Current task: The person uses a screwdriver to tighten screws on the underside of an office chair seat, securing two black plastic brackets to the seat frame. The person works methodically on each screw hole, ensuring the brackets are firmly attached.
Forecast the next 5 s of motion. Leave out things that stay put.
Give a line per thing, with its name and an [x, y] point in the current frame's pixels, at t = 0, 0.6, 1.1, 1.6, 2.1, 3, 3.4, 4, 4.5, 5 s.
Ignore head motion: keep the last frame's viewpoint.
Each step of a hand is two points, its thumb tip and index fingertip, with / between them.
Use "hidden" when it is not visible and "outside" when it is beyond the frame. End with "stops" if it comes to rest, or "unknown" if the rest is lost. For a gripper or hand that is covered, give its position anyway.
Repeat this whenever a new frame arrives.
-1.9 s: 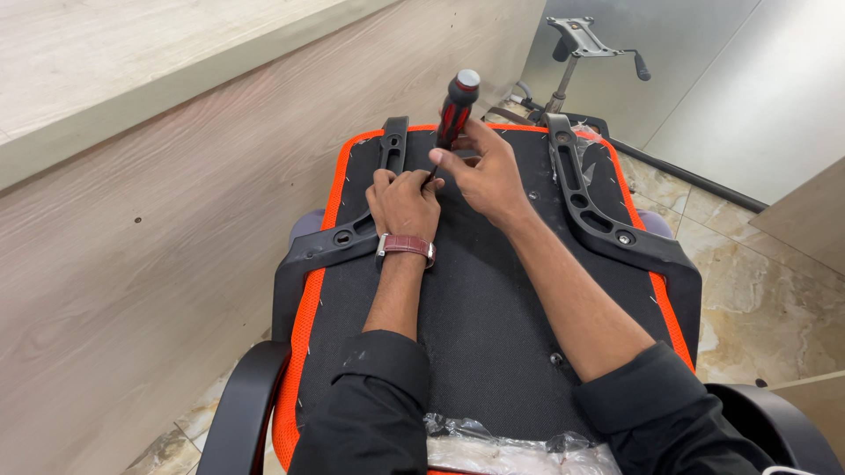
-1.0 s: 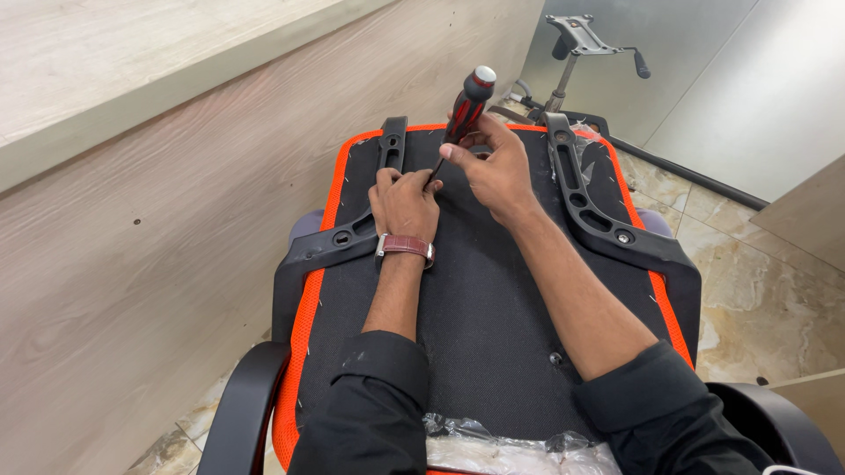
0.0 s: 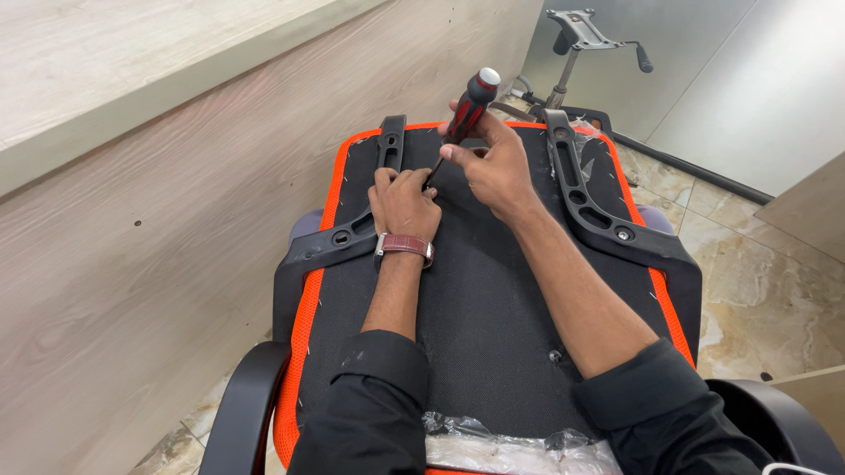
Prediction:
left hand: [431, 190]/[430, 174] [428, 186]/[429, 178] [436, 177]/[432, 168] stops
right hand: [442, 151]/[451, 106] [435, 153]/[446, 108] [445, 152]/[444, 119] [445, 159]/[448, 116] [448, 155]/[450, 106] [436, 156]/[451, 100] [440, 153]/[446, 127] [442, 151]/[446, 106] [440, 151]/[439, 117] [436, 146]/[447, 106]

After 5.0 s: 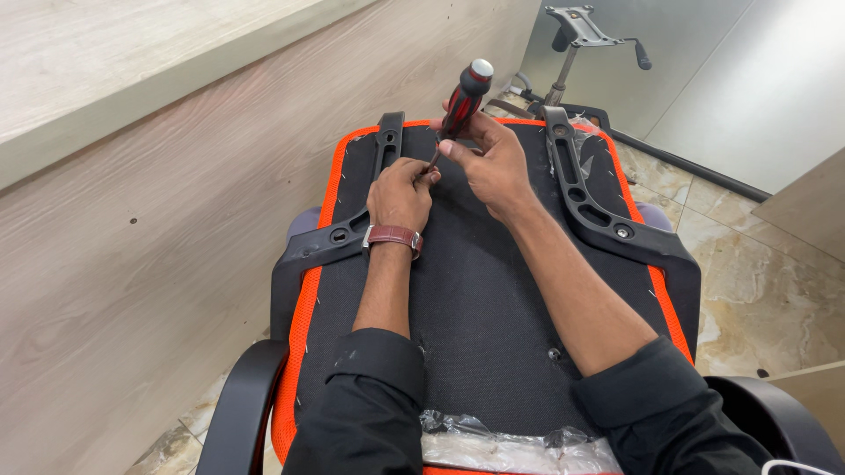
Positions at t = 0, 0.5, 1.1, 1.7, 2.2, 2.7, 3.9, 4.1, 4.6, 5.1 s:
red and black screwdriver: [459, 111] [463, 110] [474, 122] [466, 118] [456, 119] [460, 110] [469, 115] [469, 111] [467, 106] [469, 117]
right hand: [433, 143]/[445, 102] [439, 142]/[448, 100] [436, 143]/[454, 108] [432, 149]/[447, 116] [429, 151]/[438, 126] [433, 152]/[448, 120] [442, 148]/[454, 96] [438, 143]/[452, 108] stops

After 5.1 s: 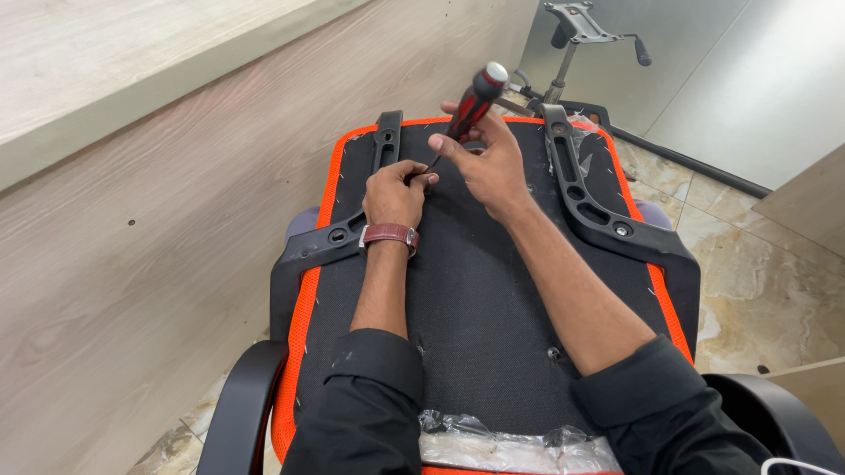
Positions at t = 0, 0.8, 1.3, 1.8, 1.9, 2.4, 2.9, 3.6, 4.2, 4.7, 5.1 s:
red and black screwdriver: [466, 116] [461, 108] [451, 106] [459, 111] [458, 108] [461, 109] [467, 112] [458, 105] [462, 108] [457, 108] [453, 109]

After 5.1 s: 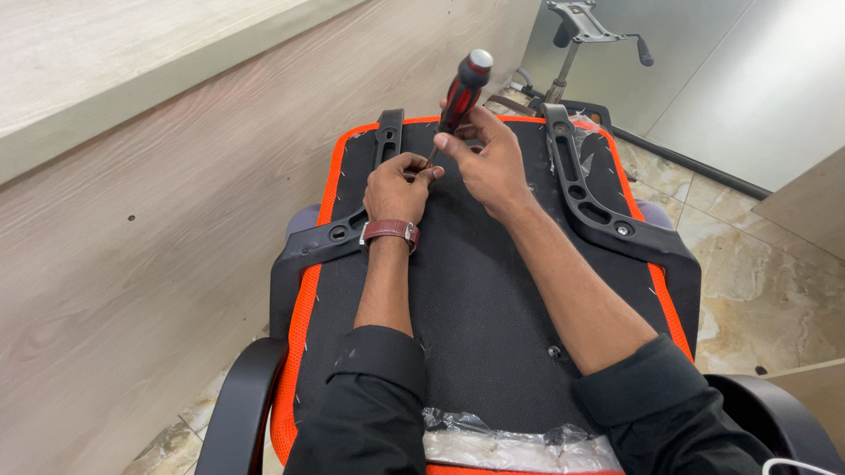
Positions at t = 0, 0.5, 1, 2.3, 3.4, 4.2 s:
right hand: [439, 141]/[445, 111] [440, 140]/[456, 95] [445, 139]/[461, 91] [442, 139]/[454, 95] [445, 138]/[448, 97] [438, 135]/[452, 117]

